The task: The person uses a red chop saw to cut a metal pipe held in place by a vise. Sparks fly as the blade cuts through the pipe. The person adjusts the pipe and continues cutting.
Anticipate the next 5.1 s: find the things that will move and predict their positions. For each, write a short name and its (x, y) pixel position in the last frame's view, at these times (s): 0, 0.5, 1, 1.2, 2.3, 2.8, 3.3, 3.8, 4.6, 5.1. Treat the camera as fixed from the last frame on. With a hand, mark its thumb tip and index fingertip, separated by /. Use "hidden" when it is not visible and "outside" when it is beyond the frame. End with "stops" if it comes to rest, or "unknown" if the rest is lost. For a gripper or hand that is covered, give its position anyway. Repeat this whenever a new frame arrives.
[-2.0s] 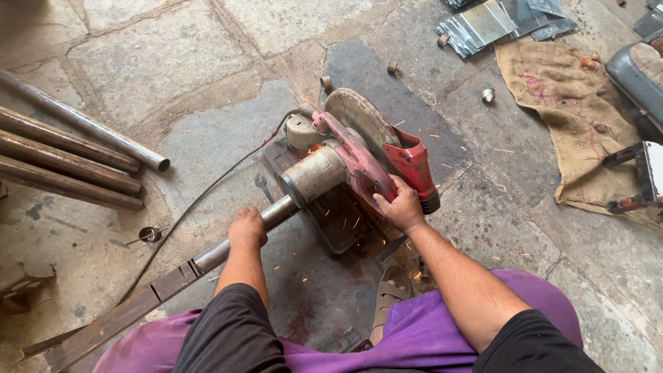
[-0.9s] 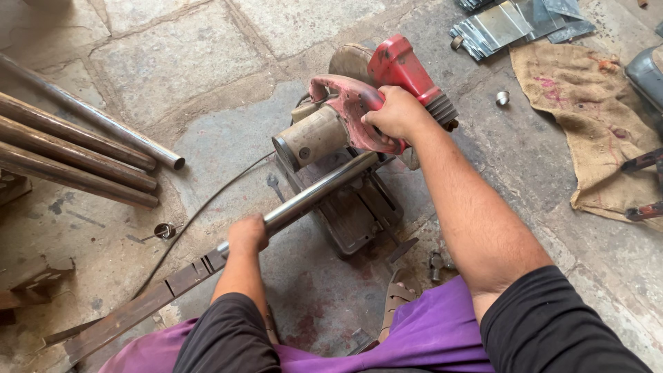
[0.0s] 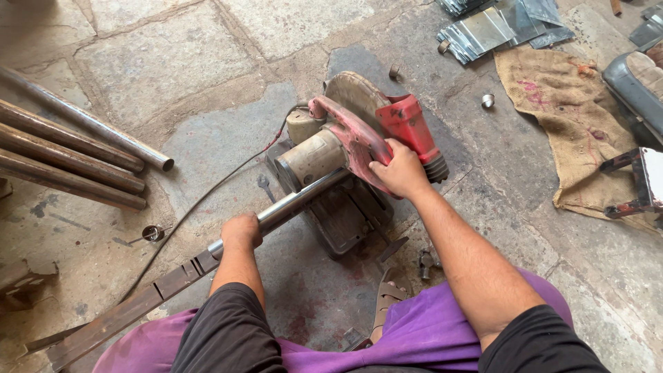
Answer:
red chop saw: (350, 147) (350, 150) (351, 150) (352, 151) (352, 156) (351, 157) (351, 159) (352, 160) stops
right hand: (371, 164)/(388, 139) (372, 170)/(387, 147) (372, 171)/(384, 151) (373, 172)/(385, 151) (373, 177)/(386, 156) (373, 180)/(383, 161) (373, 184)/(383, 165) (374, 187)/(382, 170) (373, 191)/(382, 173) (373, 194)/(382, 176)

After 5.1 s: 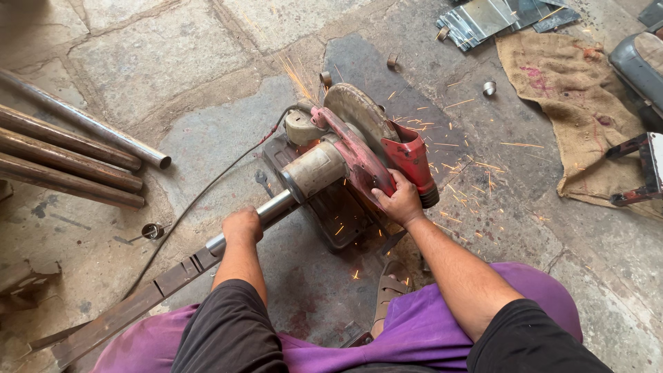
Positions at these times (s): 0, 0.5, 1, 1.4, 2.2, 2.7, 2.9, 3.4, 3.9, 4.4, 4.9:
red chop saw: (350, 161) (351, 161) (349, 158) (349, 159) (349, 159) (350, 160) (350, 160) (346, 153) (337, 118) (335, 123) (339, 137)
shiny steel pipe: (276, 208) (276, 208) (275, 208) (275, 209) (276, 208) (277, 209) (277, 209) (276, 209) (295, 195) (295, 195) (288, 197)
left hand: (251, 228)/(251, 217) (255, 228)/(253, 217) (253, 228)/(250, 211) (252, 223)/(251, 213) (253, 230)/(251, 215) (255, 230)/(253, 213) (255, 229)/(254, 212) (255, 236)/(253, 213) (242, 239)/(240, 229) stops
right hand: (374, 190)/(383, 172) (375, 189)/(384, 170) (374, 189)/(383, 171) (373, 190)/(382, 172) (374, 191)/(383, 172) (374, 191)/(383, 172) (374, 192)/(384, 174) (370, 175)/(386, 149) (348, 118)/(355, 107) (348, 124)/(357, 109) (360, 152)/(378, 125)

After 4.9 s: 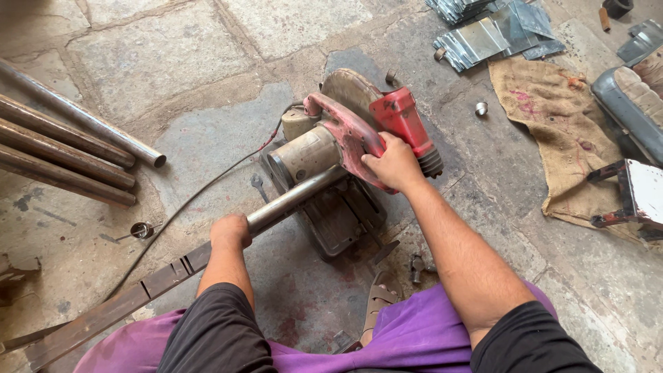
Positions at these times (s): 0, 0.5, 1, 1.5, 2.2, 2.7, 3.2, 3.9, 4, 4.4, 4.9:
red chop saw: (344, 143) (345, 150) (344, 152) (345, 152) (346, 155) (346, 156) (346, 158) stops
shiny steel pipe: (287, 201) (279, 206) (277, 207) (277, 207) (275, 208) stops
right hand: (364, 158)/(381, 134) (366, 172)/(384, 148) (366, 174)/(376, 157) (366, 174)/(375, 159) (368, 177)/(376, 161) (368, 180)/(376, 164) (369, 184)/(376, 167) (369, 188)/(377, 171) stops

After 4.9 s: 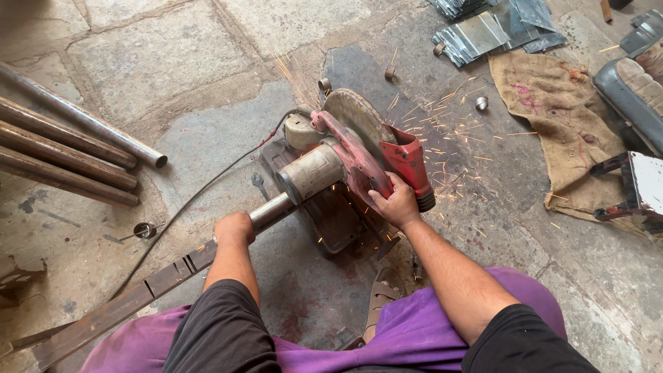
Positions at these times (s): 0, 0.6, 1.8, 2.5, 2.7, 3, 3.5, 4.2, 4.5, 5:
red chop saw: (347, 161) (348, 162) (343, 141) (338, 142) (337, 142) (338, 145) (342, 152) (345, 156) stops
shiny steel pipe: (272, 208) (272, 209) (294, 198) (292, 203) (291, 202) (289, 203) (282, 207) (278, 206) stops
right hand: (370, 191)/(379, 174) (370, 193)/(380, 177) (364, 153)/(378, 128) (362, 152)/(370, 137) (363, 153)/(372, 140) (364, 159)/(374, 143) (368, 173)/(379, 158) (368, 178)/(378, 163) (369, 182)/(378, 166) (369, 188)/(377, 173)

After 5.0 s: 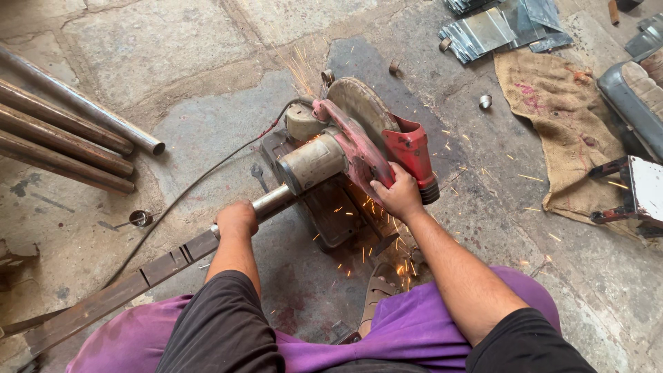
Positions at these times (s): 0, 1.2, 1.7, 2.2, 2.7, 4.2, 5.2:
red chop saw: (350, 153) (349, 157) (345, 116) (341, 117) (347, 134) (348, 145) (350, 147)
shiny steel pipe: (275, 200) (270, 201) (296, 188) (301, 185) (294, 189) (279, 197) (274, 197)
right hand: (372, 182)/(380, 167) (371, 190)/(378, 174) (362, 120)/(368, 109) (358, 117)/(364, 107) (367, 153)/(381, 134) (369, 167)/(379, 151) (370, 170)/(381, 155)

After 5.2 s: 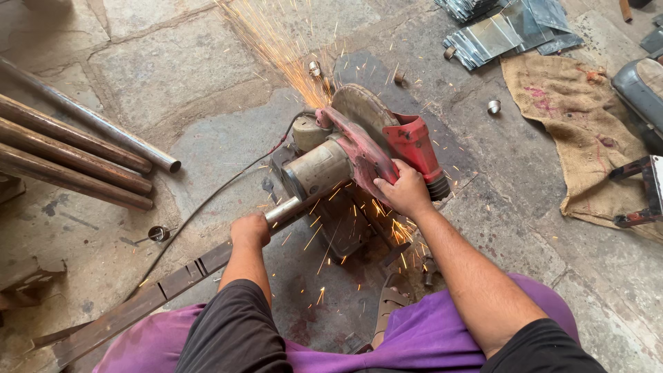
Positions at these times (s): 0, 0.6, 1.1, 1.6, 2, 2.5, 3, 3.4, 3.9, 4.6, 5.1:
red chop saw: (355, 159) (356, 161) (355, 162) (356, 164) (356, 164) (356, 165) (357, 166) (355, 167) (357, 162) (349, 134) (345, 135)
shiny steel pipe: (285, 210) (284, 212) (283, 212) (283, 212) (283, 213) (283, 212) (283, 211) (282, 212) (285, 211) (309, 197) (307, 198)
right hand: (376, 180)/(386, 165) (376, 184)/(386, 169) (377, 188)/(385, 172) (377, 191)/(386, 175) (378, 193)/(386, 177) (378, 195)/(387, 179) (378, 198)/(387, 182) (378, 199)/(386, 182) (377, 190)/(388, 170) (364, 146)/(369, 132) (362, 146)/(369, 131)

